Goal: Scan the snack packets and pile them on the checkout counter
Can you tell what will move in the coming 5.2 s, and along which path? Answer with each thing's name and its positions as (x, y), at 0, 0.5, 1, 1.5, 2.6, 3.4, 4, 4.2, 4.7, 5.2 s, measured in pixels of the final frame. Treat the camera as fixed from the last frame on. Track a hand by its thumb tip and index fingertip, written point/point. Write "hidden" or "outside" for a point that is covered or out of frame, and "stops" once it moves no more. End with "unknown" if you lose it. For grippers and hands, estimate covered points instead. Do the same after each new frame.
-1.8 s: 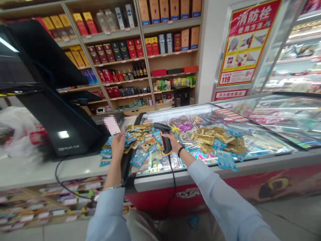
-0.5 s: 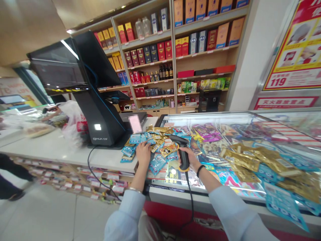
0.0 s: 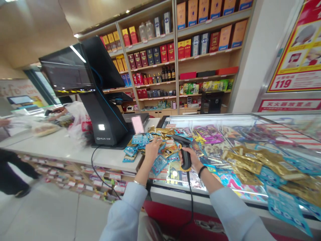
black and yellow barcode scanner: (184, 151) (187, 149) (187, 149) (187, 149) (257, 147) outside outside outside outside (256, 158)
blue snack packet: (161, 145) (161, 137) (162, 133) (161, 131) (215, 130) (248, 157) (250, 156) (250, 157) (252, 158) (248, 158)
left hand: (159, 144)/(162, 142) (160, 141)/(160, 139) (160, 138)/(156, 134) (158, 137)/(155, 133) (210, 135)/(205, 128) (241, 158)/(237, 152) (247, 160)/(244, 153) (246, 161)/(243, 153) (252, 161)/(248, 151) (193, 144)/(193, 138)
right hand: (181, 148)/(181, 153) (184, 146)/(184, 150) (185, 146)/(184, 150) (185, 146)/(183, 150) (255, 141)/(252, 145) outside outside outside outside (256, 155)/(247, 153)

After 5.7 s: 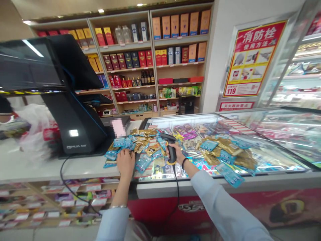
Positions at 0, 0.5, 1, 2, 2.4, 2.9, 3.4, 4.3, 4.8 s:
black and yellow barcode scanner: (170, 147) (168, 150) (169, 151) (170, 148) (169, 148) (169, 149) (169, 149) (190, 146) (254, 147)
gold snack packet: hidden hidden hidden (149, 145) (143, 139) (141, 137) (142, 138) (160, 134) (207, 136)
left hand: (131, 152)/(129, 151) (132, 155)/(132, 154) (145, 143)/(146, 141) (148, 148)/(143, 144) (142, 142)/(138, 137) (139, 141)/(133, 136) (138, 141)/(133, 135) (162, 136)/(155, 127) (209, 138)/(198, 126)
right hand: (168, 145)/(168, 150) (166, 148)/(165, 154) (167, 147)/(166, 153) (168, 145)/(167, 148) (168, 145)/(168, 148) (166, 146)/(167, 149) (166, 147)/(166, 149) (189, 143)/(187, 145) (258, 145)/(251, 145)

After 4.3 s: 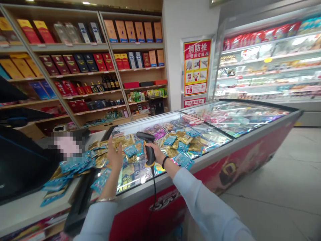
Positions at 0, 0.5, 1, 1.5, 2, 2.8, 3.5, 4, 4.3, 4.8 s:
black and yellow barcode scanner: (148, 147) (195, 135) (208, 137) (203, 136) (207, 136) (145, 142) (133, 151) stops
gold snack packet: (118, 143) (164, 134) (169, 139) (171, 138) (170, 135) hidden hidden hidden hidden hidden
left hand: (120, 144)/(112, 136) (165, 135)/(155, 127) (173, 143)/(169, 138) (176, 141)/(172, 136) (174, 138)/(169, 131) (96, 161)/(91, 158) (108, 162)/(99, 160) (111, 163)/(100, 162) (108, 163)/(101, 159) (106, 153)/(104, 143)
right hand: (146, 144)/(146, 147) (196, 133)/(193, 134) (208, 136)/(206, 137) (202, 134)/(201, 136) (206, 136)/(204, 135) (143, 141)/(143, 144) (131, 149)/(132, 155) (130, 149)/(132, 153) stops

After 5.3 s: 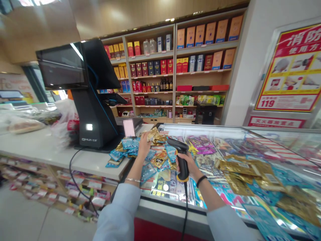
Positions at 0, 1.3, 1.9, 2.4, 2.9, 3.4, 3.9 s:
black and yellow barcode scanner: (181, 157) (182, 160) (248, 162) outside outside outside outside
gold snack packet: (153, 135) (157, 138) (188, 133) (263, 173) stops
left hand: (149, 142)/(151, 132) (157, 143)/(155, 134) (182, 139)/(179, 128) (240, 174)/(243, 164) (243, 175)/(240, 165) (240, 169)/(234, 160) (240, 169)/(236, 163)
right hand: (178, 154)/(179, 155) (180, 155)/(180, 157) (246, 158)/(241, 159) outside outside outside outside

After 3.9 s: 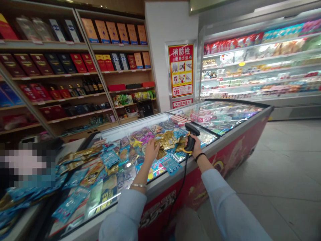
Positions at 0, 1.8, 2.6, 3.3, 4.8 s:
black and yellow barcode scanner: (191, 137) (107, 162) (107, 163) (105, 164) (172, 122)
gold snack packet: (166, 140) (161, 144) stops
blue snack packet: hidden (79, 178) (72, 159) (70, 162) (135, 126)
left hand: (159, 144)/(158, 141) (79, 179)/(71, 182) (74, 164)/(73, 164) (72, 165)/(72, 165) (140, 129)/(135, 125)
right hand: (191, 135)/(189, 137) (104, 160)/(106, 164) (102, 161)/(104, 168) (100, 163)/(103, 169) (170, 121)/(168, 123)

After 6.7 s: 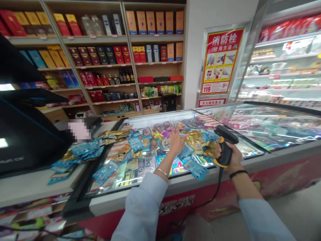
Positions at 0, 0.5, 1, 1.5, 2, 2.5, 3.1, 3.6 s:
black and yellow barcode scanner: (225, 145) (191, 134) (160, 139) (139, 143) (140, 142) (141, 142) (137, 144) (135, 146)
gold and orange snack packet: (121, 154) (121, 154) (121, 154) (121, 154) (121, 155) (116, 149) (105, 139) (103, 139)
left hand: (185, 135)/(180, 127) (143, 119)/(138, 112) (114, 136)/(116, 134) (115, 148)/(118, 144) (118, 161)/(123, 151) (116, 147)/(121, 145) (90, 140)/(97, 139) (87, 141)/(95, 140)
right hand: (225, 142)/(220, 142) (192, 133)/(187, 133) unknown

